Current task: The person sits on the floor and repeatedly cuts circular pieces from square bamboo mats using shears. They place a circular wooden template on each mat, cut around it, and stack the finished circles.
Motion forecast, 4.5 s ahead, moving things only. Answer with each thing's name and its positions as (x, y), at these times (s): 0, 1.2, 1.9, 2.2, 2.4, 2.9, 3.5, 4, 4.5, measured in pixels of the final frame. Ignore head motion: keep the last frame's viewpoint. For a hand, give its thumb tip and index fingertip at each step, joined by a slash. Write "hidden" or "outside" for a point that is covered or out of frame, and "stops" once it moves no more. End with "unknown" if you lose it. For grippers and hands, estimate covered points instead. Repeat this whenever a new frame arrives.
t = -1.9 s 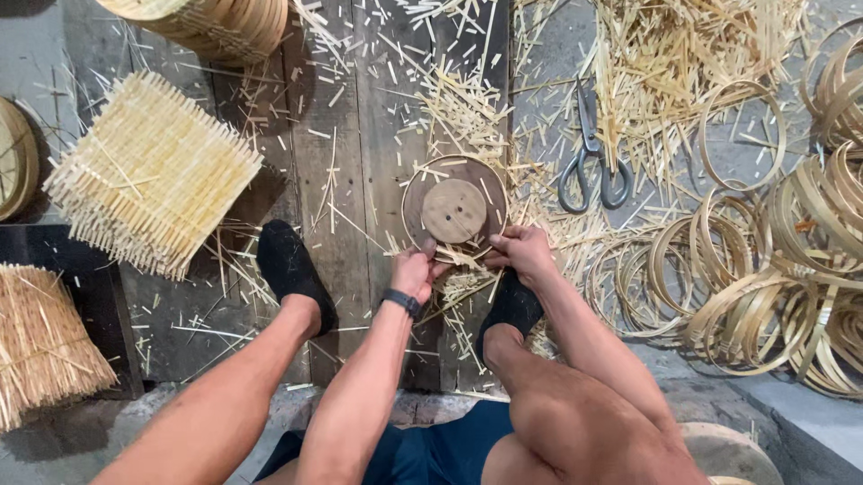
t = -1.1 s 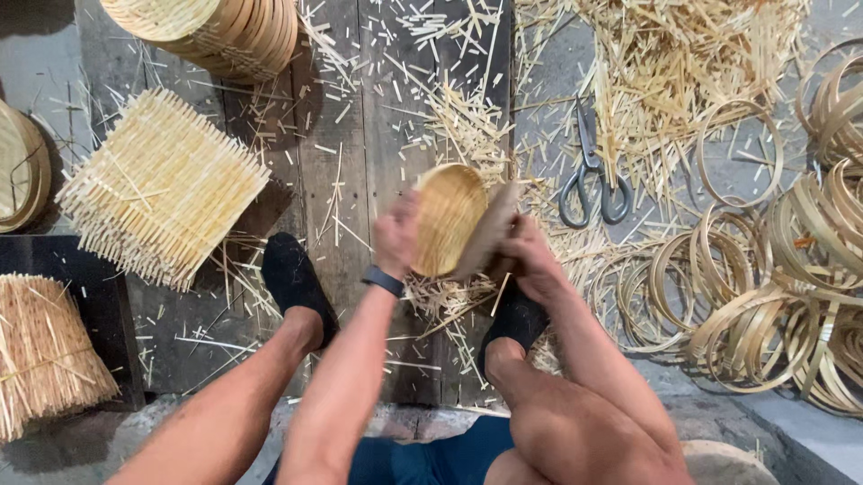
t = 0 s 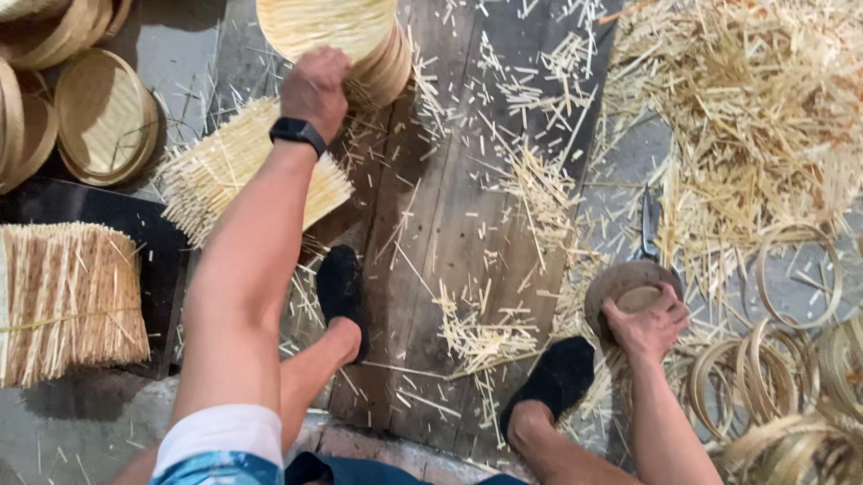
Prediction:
round wooden template: (632, 299) (635, 299) (518, 258) (510, 259) (510, 259) hidden hidden hidden hidden
round woven bamboo tray: (326, 13) outside (316, 27) stops
woven bamboo mat: (259, 172) (259, 172) (259, 172) (259, 172) (243, 179) (495, 266) (501, 265) (508, 262) (508, 262)
thin bamboo ring: (798, 275) (798, 275) (798, 275) (798, 275) (798, 275) (798, 275) (800, 284) (801, 292) (638, 264)
left hand: (336, 77)/(352, 69) (328, 83)/(333, 60) (472, 263)/(467, 246) (322, 214)/(320, 201) (291, 230)/(281, 211) (474, 312)/(486, 297) (448, 262)/(445, 253) (418, 248)/(394, 228) (532, 208)/(557, 226)
right hand: (608, 304)/(663, 286) (607, 309)/(663, 290) (568, 283)/(545, 287) (551, 304)/(538, 310) (560, 304)/(547, 305) (592, 284)/(562, 284) (538, 284)/(552, 282) (746, 294)/(778, 291) (729, 304)/(702, 305)

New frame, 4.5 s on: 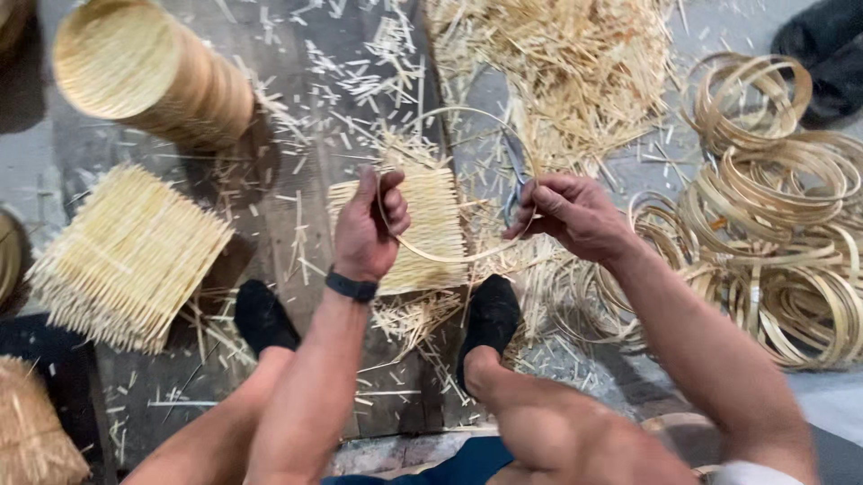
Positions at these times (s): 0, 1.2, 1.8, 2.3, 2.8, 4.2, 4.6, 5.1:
thin bamboo ring: (456, 183) (362, 231) (370, 254) (377, 239) (383, 239) (393, 234) (388, 239) (393, 244)
left hand: (363, 172)/(397, 181) (409, 256)/(388, 256) (320, 209)/(318, 235) (334, 236)/(332, 227) (345, 245)/(339, 240) (384, 194)/(389, 191) (385, 193)/(390, 194) (394, 210)/(389, 202)
right hand: (537, 188)/(523, 199) (443, 194)/(430, 207) (441, 187)/(449, 220) (435, 223)/(439, 209) (439, 226)/(444, 216) (377, 295)/(369, 250) (400, 204)/(400, 194) (450, 160)/(441, 160)

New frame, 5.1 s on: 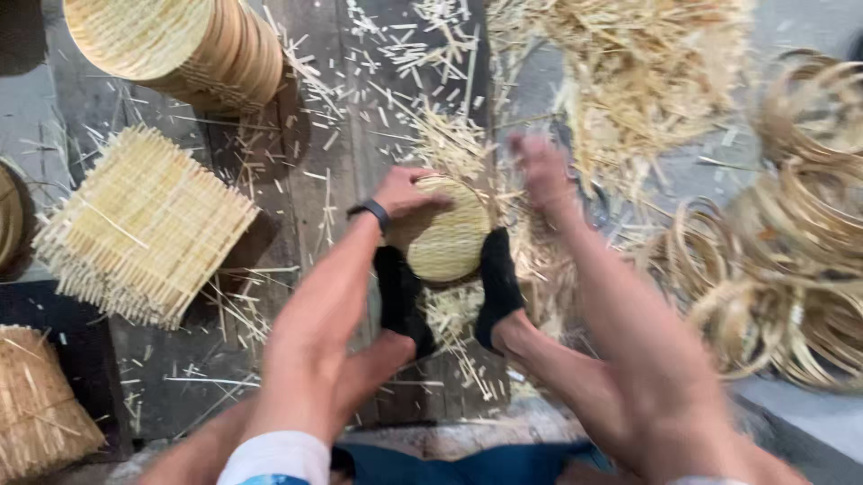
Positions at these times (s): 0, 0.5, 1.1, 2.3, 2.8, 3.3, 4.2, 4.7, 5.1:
woven bamboo mat: (446, 229) (449, 261) (454, 237) (453, 255) (451, 253) stops
thin bamboo ring: (446, 230) (439, 246) (447, 238) (448, 252) stops
large metal shears: (577, 182) (577, 182) (552, 238) (501, 220) (507, 222) (509, 219) (527, 220) (516, 219) (513, 219)
left hand: (446, 190)/(440, 180) (430, 295)/(430, 275) (465, 269)/(454, 205) (474, 272)/(461, 216) (467, 275)/(457, 217) (460, 283)/(450, 223) (467, 267)/(440, 210) (474, 264)/(447, 208) (458, 285)/(468, 222)
right hand: (519, 143)/(506, 141) (576, 242)/(589, 228) (541, 261)/(558, 262) (517, 230)/(542, 213) (524, 228)/(545, 218) (523, 233)/(546, 216) (527, 231)/(550, 212) stops

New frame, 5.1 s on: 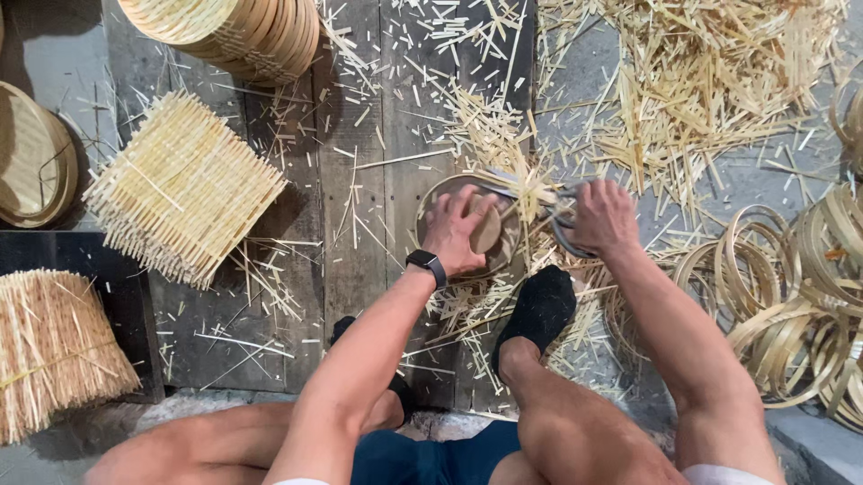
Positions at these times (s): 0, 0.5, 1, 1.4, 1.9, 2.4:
round wooden template: (468, 225) (470, 227) (472, 231) (477, 238) stops
woven bamboo mat: (468, 226) (470, 228) (472, 233) (476, 238) stops
thin bamboo ring: (468, 226) (470, 228) (472, 233) (476, 238) stops
large metal shears: (545, 202) (547, 207) (555, 202) (652, 186) stops
left hand: (480, 264)/(497, 201) (468, 270)/(507, 218) (468, 277)/(512, 231) (484, 186)/(475, 182) (486, 183)/(477, 178) (439, 218)/(432, 213)
right hand: (556, 221)/(583, 195) (579, 219)/(592, 214) (567, 216)/(587, 210) (585, 214)/(592, 210) (520, 235)/(532, 237) (523, 243)/(531, 244)

